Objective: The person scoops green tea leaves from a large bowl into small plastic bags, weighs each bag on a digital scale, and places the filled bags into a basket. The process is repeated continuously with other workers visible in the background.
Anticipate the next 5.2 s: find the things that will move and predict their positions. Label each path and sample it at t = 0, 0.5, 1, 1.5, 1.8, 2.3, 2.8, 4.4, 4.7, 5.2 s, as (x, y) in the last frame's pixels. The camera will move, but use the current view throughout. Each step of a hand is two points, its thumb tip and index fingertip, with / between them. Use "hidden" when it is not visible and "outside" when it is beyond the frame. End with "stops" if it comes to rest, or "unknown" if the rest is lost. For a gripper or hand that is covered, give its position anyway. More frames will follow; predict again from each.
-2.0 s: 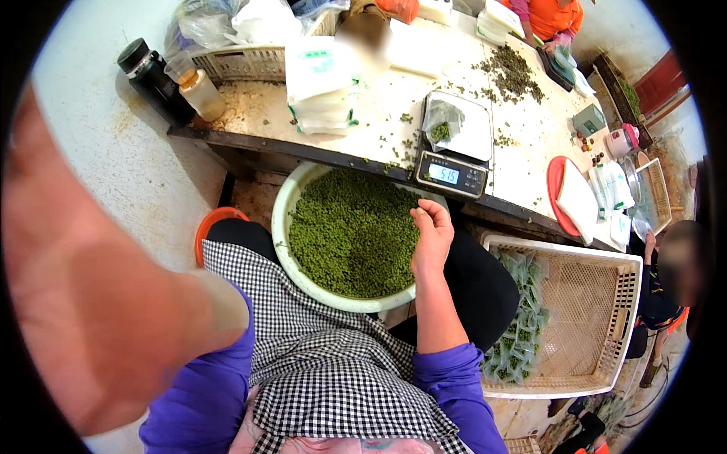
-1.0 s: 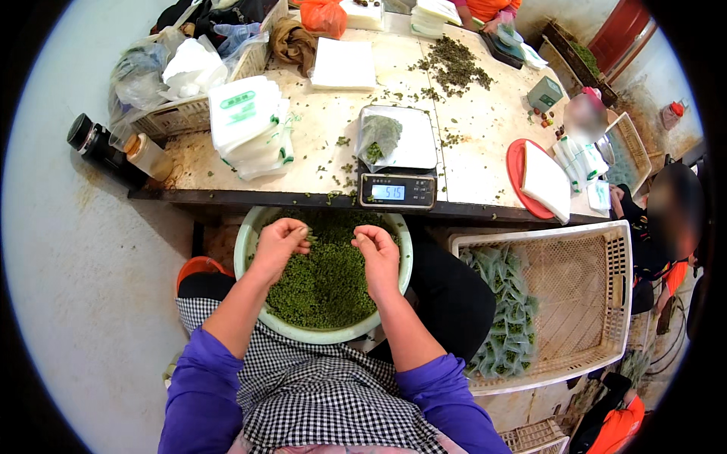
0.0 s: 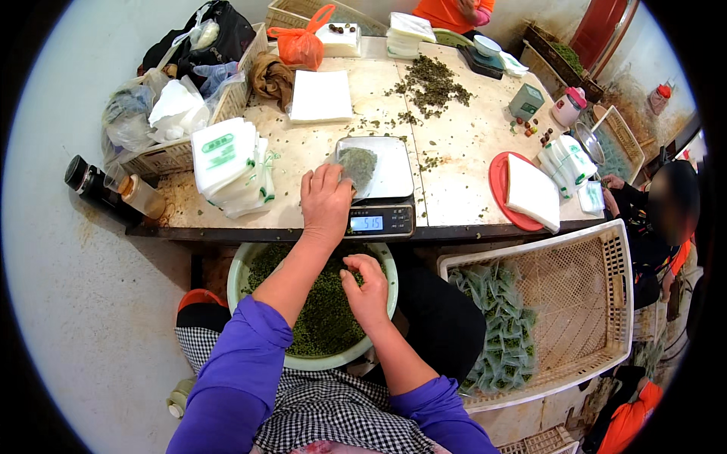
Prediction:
small clear plastic bag of green leaves: (357, 168) (357, 168) (357, 168) (357, 168) (357, 168) (358, 169) (358, 169) (331, 245) (316, 327) (318, 338)
left hand: (348, 194)/(349, 183) (339, 230)/(335, 219) (341, 235)/(337, 230) (329, 270)/(326, 262) (324, 241)/(327, 223) (340, 220)/(359, 191) (341, 217)/(353, 186) (311, 285)/(296, 250) (321, 335)/(317, 304) (315, 338)/(313, 319)
right hand: (346, 273)/(350, 262) (348, 272)/(352, 261) (349, 270)/(351, 261) (358, 249)/(364, 243) (347, 208)/(365, 204) (361, 203)/(365, 201) (354, 246)/(361, 247) (354, 249)/(355, 234) (322, 336)/(329, 319) (321, 368)/(315, 338)

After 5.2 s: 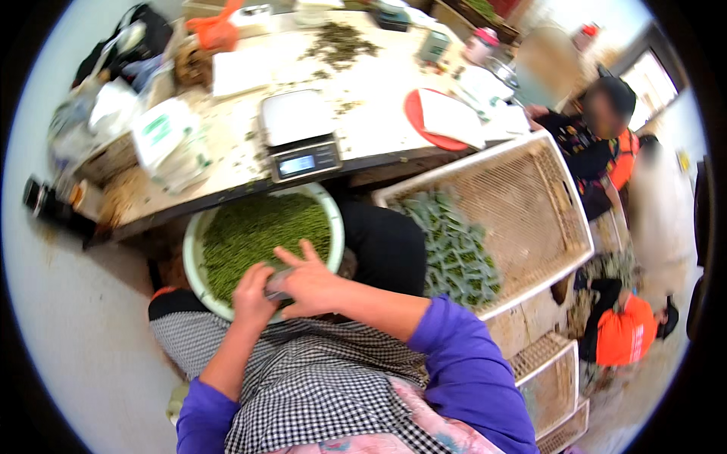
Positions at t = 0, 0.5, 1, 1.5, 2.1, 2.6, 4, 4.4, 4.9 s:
small clear plastic bag of green leaves: (278, 285) (391, 203) (459, 230) hidden hidden hidden hidden hidden hidden
small clear plastic bag with green label: hidden hidden hidden (157, 129) (160, 121) (195, 140) (207, 251) (215, 250) (223, 248)
left hand: (278, 292)/(270, 271) (301, 261)/(295, 227) (282, 261)/(281, 245) (173, 170)/(167, 160) (169, 155)/(160, 157) (198, 176)/(191, 179) (214, 271)/(209, 269) (214, 263)/(209, 262) (220, 260)/(216, 258)
right hand: (291, 317)/(276, 289) (401, 216)/(402, 213) (474, 238)/(471, 236) (436, 175)/(437, 172) (173, 148)/(183, 120) (209, 158)/(211, 153) (233, 239)/(231, 225) (278, 269)/(273, 255) (281, 238)/(269, 226)

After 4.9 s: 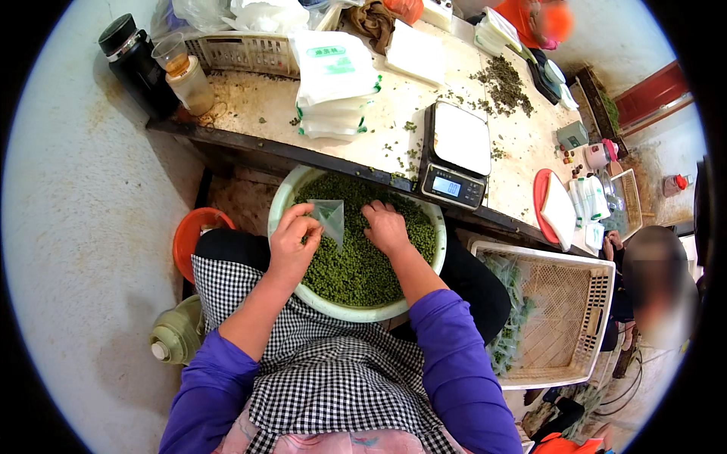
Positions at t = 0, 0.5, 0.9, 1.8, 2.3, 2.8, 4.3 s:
small clear plastic bag with green label: (327, 220) (359, 245) (371, 253) (367, 248) (367, 252) (368, 260) (408, 187)
handful of green tea leaves: hidden (420, 218) (404, 234) (373, 243) (372, 248) hidden hidden
left hand: (317, 230)/(315, 226) (348, 253)/(347, 248) (356, 268)/(359, 259) (352, 266)/(352, 261) (353, 271)/(353, 268) (350, 272)/(353, 269) (330, 231)/(332, 225)
right hand: (371, 232)/(367, 214) (404, 222)/(416, 209) (394, 242)/(416, 223) (367, 255)/(385, 219) (368, 258)/(387, 233) (369, 260)/(383, 236) (432, 188)/(433, 187)

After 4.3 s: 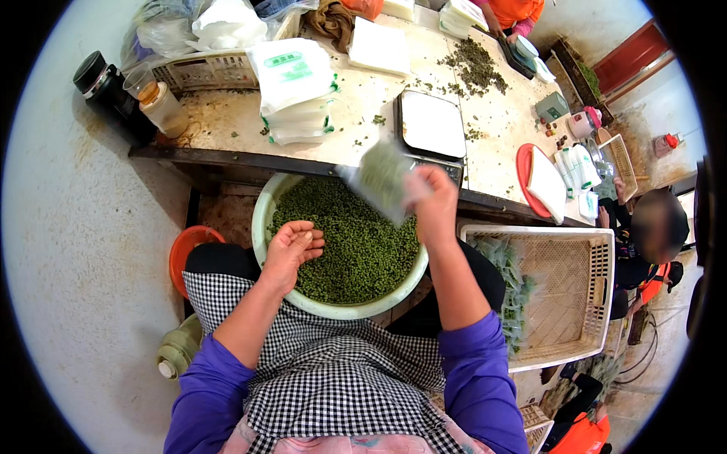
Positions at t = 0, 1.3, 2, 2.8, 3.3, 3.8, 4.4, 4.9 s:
small clear plastic bag with green label: (382, 179) (416, 116) (416, 116) (416, 116) (416, 115) (416, 119) stops
left hand: (311, 232)/(313, 226) (365, 233)/(366, 231) (366, 251)/(362, 248) (374, 223)/(377, 213) (406, 136)/(408, 127) (401, 147)/(405, 137) (394, 157)/(404, 135) (397, 162)/(415, 135)
right hand: (405, 177)/(407, 176) (376, 240)/(379, 236) (391, 244)/(393, 244) (409, 226)/(413, 220) (398, 231)/(401, 224) (402, 225)/(406, 217) (416, 146)/(422, 142) (425, 156)/(428, 156)

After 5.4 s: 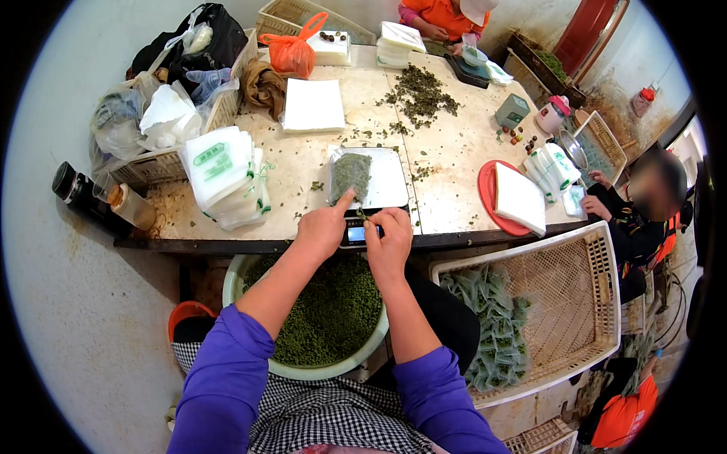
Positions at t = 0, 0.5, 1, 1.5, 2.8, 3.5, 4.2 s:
left hand: (334, 221)/(350, 191) (324, 281)/(327, 270) (308, 326)/(307, 320) (304, 332)/(302, 327) (297, 344)/(298, 340) (304, 349)/(303, 338) (307, 323)/(307, 311)
right hand: (368, 223)/(373, 222) (334, 287)/(338, 284) (317, 325)/(319, 321) (314, 331)/(316, 327) (314, 339)/(317, 333) (348, 203)/(356, 202) (349, 237)/(352, 236)

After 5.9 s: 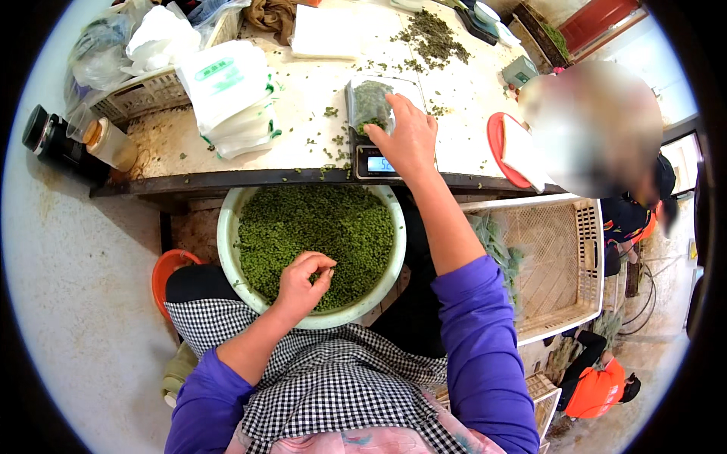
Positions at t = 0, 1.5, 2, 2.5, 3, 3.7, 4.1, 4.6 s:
small clear plastic bag with green label: (371, 107) (339, 300) (335, 289) (328, 288) (339, 296) (540, 219) (498, 250) (510, 248)
left hand: (329, 274)/(332, 263) (346, 286)/(344, 261) (333, 282)/(328, 259) (319, 291)/(318, 268) (332, 303)/(337, 273) (309, 255)/(313, 221) (285, 260)/(289, 229) (192, 213)/(191, 198)
right hand: (372, 128)/(390, 97) (356, 309)/(362, 300) (330, 326)/(327, 291) (345, 315)/(341, 281) (343, 318)/(344, 311) (534, 227)/(534, 222) (499, 259)/(496, 259) (503, 264)/(503, 258)

